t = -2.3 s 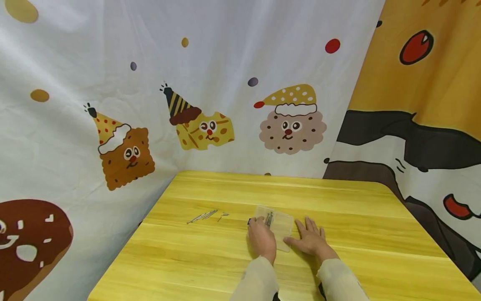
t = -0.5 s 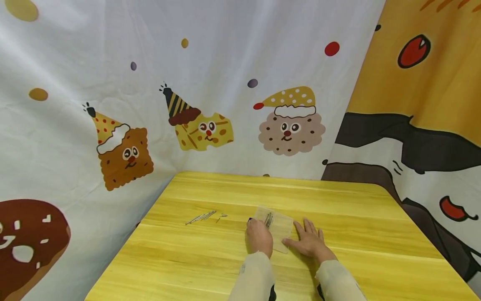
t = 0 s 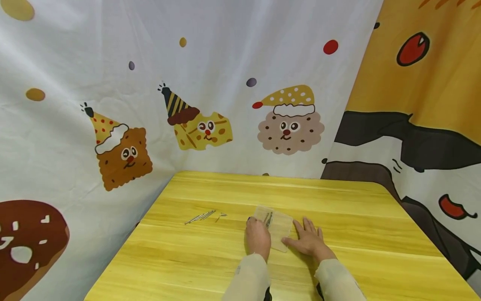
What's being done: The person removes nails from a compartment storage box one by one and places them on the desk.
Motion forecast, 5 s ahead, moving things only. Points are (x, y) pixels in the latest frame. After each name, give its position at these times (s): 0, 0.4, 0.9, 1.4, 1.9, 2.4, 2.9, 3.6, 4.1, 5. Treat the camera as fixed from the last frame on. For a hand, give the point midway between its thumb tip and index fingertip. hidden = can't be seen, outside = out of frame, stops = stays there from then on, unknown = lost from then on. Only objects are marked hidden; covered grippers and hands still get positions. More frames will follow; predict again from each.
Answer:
long silver nail: hidden hidden (243, 200) (197, 205) (188, 218) stops
left hand: (263, 230) (267, 221) (242, 204) (196, 208) (185, 223) (185, 222) (190, 209) (257, 205) (269, 221) (265, 230)

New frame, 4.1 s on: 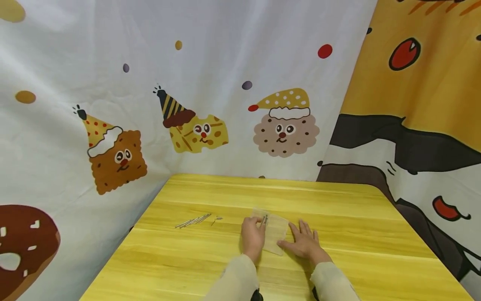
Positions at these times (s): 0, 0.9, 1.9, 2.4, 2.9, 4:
long silver nail: hidden hidden hidden (251, 215) (199, 210) hidden
left hand: (265, 224) (261, 233) (262, 230) (256, 215) (203, 213) (194, 221)

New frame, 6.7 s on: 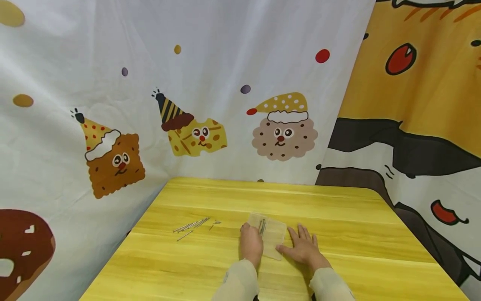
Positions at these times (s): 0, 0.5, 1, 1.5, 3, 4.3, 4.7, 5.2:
long silver nail: hidden hidden hidden (256, 226) (186, 228) hidden (181, 235) (181, 235)
left hand: (259, 238) (259, 237) (259, 238) (258, 232) (186, 231) (218, 214) (251, 215) (265, 224)

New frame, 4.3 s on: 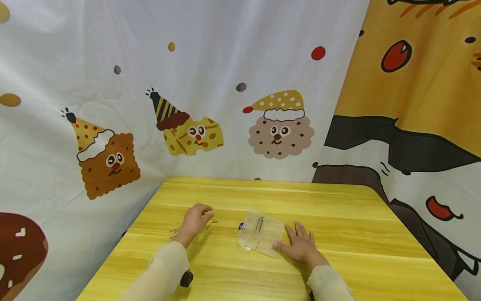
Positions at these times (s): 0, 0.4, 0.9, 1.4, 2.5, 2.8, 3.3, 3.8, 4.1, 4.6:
long silver nail: hidden hidden hidden hidden hidden hidden hidden (254, 215) (239, 210) (202, 216)
left hand: (214, 214) (247, 214) (262, 223) (258, 228) (256, 232) (256, 231) (256, 231) (254, 222) (239, 216) (203, 221)

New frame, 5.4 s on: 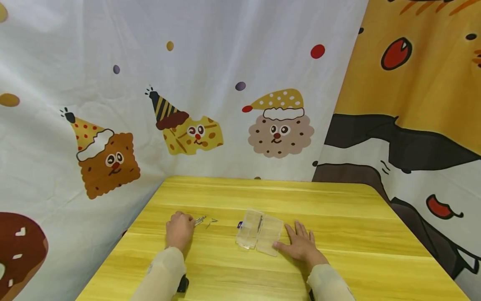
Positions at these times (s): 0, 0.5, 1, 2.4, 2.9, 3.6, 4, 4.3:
long silver nail: hidden hidden hidden (259, 221) (259, 222) (258, 221) (254, 214) (231, 208)
left hand: (195, 222) (224, 210) (257, 213) (255, 230) (256, 229) (255, 227) (254, 219) (231, 213)

